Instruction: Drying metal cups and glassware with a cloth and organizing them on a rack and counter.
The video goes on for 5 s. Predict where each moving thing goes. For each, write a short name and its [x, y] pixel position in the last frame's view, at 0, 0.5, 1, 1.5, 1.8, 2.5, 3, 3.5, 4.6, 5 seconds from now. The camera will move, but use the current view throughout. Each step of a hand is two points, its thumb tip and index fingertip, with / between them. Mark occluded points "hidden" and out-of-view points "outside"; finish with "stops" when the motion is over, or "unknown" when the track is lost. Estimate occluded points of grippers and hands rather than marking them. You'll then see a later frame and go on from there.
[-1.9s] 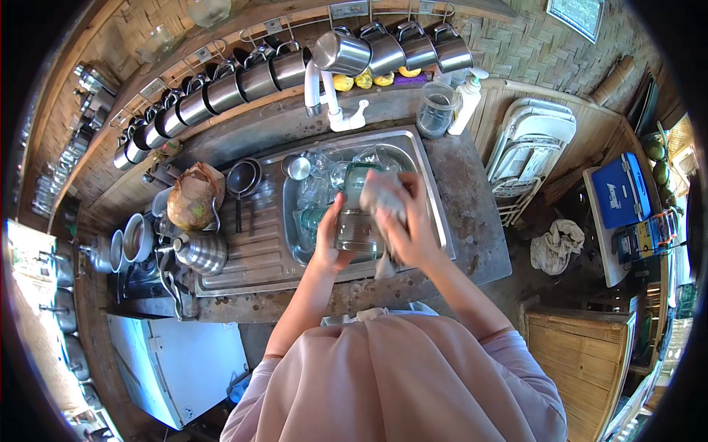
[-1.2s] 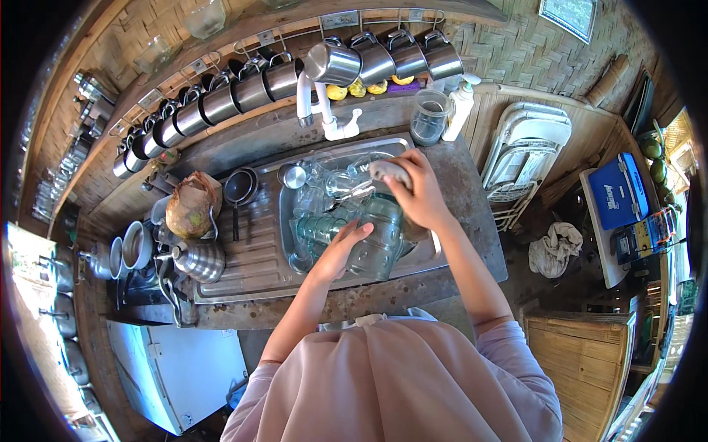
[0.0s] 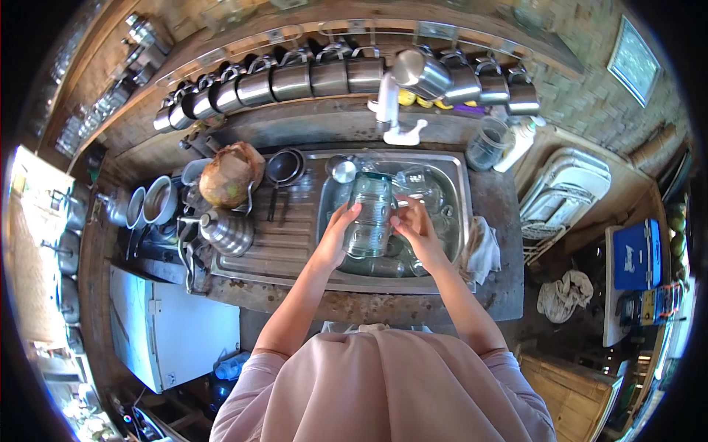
green glass mug: [370, 215] [260, 178] [246, 133] hidden hidden hidden hidden [263, 113] stops
green glass mug: [353, 229] [353, 229] [353, 229] [353, 229] [353, 229] [353, 229] [353, 229] [357, 230] [409, 185] [413, 202]
left hand: [356, 205]/[368, 200] [257, 170]/[267, 162] [249, 126]/[248, 121] [254, 118]/[258, 115] [250, 124]/[257, 123] [261, 115]/[266, 113] [322, 163]/[332, 154] [341, 221]/[338, 212] [378, 182]/[382, 194] [380, 193]/[390, 199]
right hand: [392, 222]/[401, 197] [286, 182]/[295, 163] [259, 130]/[275, 117] [276, 114]/[280, 102] [284, 113]/[284, 100] [277, 120]/[291, 105] [359, 168]/[365, 160] [358, 246]/[368, 220] [401, 217]/[430, 177] [432, 222]/[457, 193]

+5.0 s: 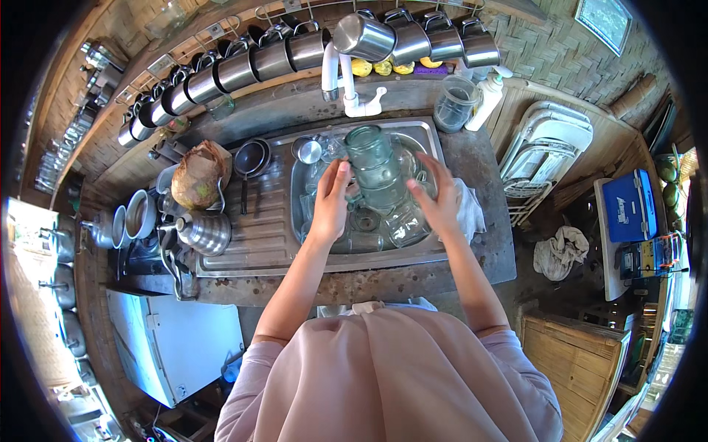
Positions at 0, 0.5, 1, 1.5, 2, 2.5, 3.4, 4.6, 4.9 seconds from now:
green glass mug: [376, 168] [383, 185] [386, 178] [375, 181] [372, 168] [387, 181] [352, 228] [356, 227] [336, 214]
light grey cloth: [467, 210] [456, 188] [415, 187] [398, 187] [397, 165] [412, 184] [392, 255] [394, 236] [388, 251]
left hand: [342, 164]/[355, 169] [350, 179]/[353, 192] [363, 188]/[372, 179] [355, 194]/[363, 185] [353, 187]/[364, 176] [350, 178]/[365, 172] [345, 189]/[349, 178] [353, 176]/[369, 175] [368, 199]/[351, 155]
right hand: [405, 189]/[428, 156] [460, 188]/[470, 165] [406, 170]/[415, 142] [397, 179]/[405, 158] [401, 156]/[400, 142] [428, 148]/[406, 145] [375, 197]/[360, 203] [381, 179]/[359, 182] [368, 200]/[355, 207]

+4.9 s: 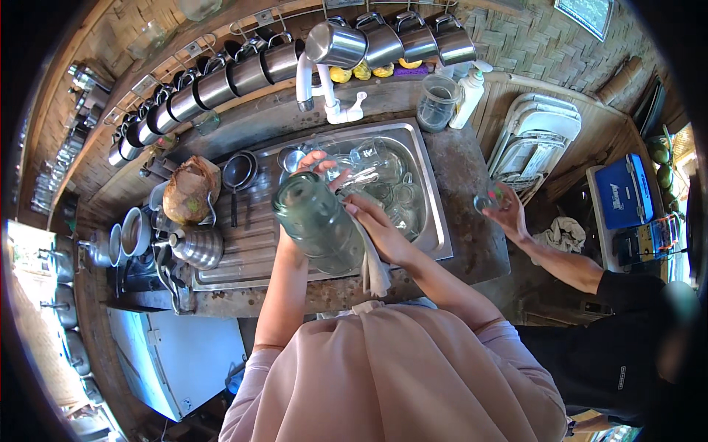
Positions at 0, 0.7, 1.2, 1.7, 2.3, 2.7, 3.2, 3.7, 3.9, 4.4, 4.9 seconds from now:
green glass mug: [319, 223] [345, 211] [352, 197] [360, 182] [388, 206] [408, 202] [435, 213] [339, 195] [296, 198] [232, 161] [240, 120]
light grey cloth: [372, 256] [371, 243] [375, 220] [386, 207] [413, 233] [446, 215] [458, 209] stops
left hand: [348, 206]/[328, 164] [301, 179]/[318, 181] [307, 178]/[324, 178] [324, 176]/[337, 167] [352, 181]/[363, 192] [379, 179]/[388, 180] [418, 187]/[422, 198] [311, 176]/[312, 195] [267, 185]/[270, 203] [212, 160]/[227, 166] [232, 133]/[230, 132]
right hand: [350, 207]/[338, 215] [382, 205]/[375, 200] [380, 212]/[388, 193] [382, 209]/[397, 190] [417, 179]/[405, 183] [447, 184]/[449, 187] [457, 191]/[462, 183] [345, 201]/[352, 176] [299, 210]/[307, 180] [235, 186]/[246, 154] [243, 133]/[255, 111]

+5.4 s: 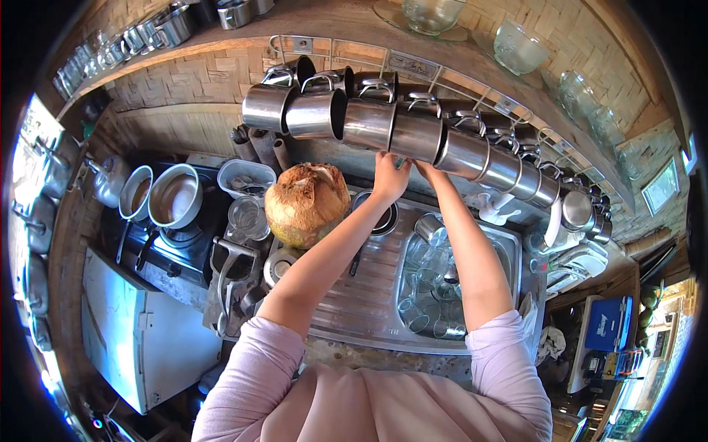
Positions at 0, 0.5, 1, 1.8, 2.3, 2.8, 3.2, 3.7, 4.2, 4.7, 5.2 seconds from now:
green glass mug: hidden hidden hidden hidden [393, 152] hidden hidden hidden hidden hidden [417, 157]
left hand: [408, 161]/[404, 153] [386, 142]/[368, 132] [360, 133]/[338, 125] [385, 188]/[378, 173] [391, 153]/[374, 135] [417, 151]/[390, 132] [366, 135]/[340, 133] [337, 128]/[329, 121] [339, 126]/[332, 119] [386, 157]/[385, 152] [453, 256]/[457, 248]
right hand: [403, 153]/[412, 135] [414, 151]/[421, 139] [408, 146]/[417, 135] [436, 200]/[438, 188] [469, 249]/[467, 240] [473, 256]/[470, 246] [458, 239]/[456, 231] [405, 155]/[407, 146] [389, 146]/[391, 138] [416, 173]/[420, 164] [481, 263]/[485, 252]

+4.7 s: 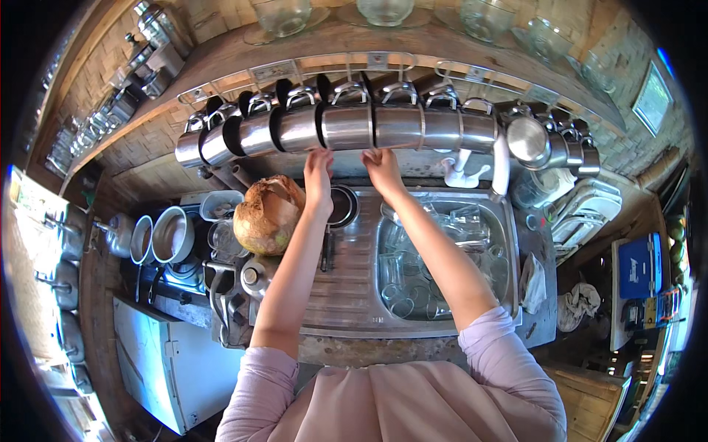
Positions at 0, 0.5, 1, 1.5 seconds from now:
left hand: [322, 153]/[325, 147] [415, 231]/[421, 222] [394, 269]/[397, 259] [409, 315]/[403, 293]
right hand: [363, 158]/[366, 148] [457, 232]/[457, 219] [467, 268]/[469, 259] [452, 265]/[455, 261]

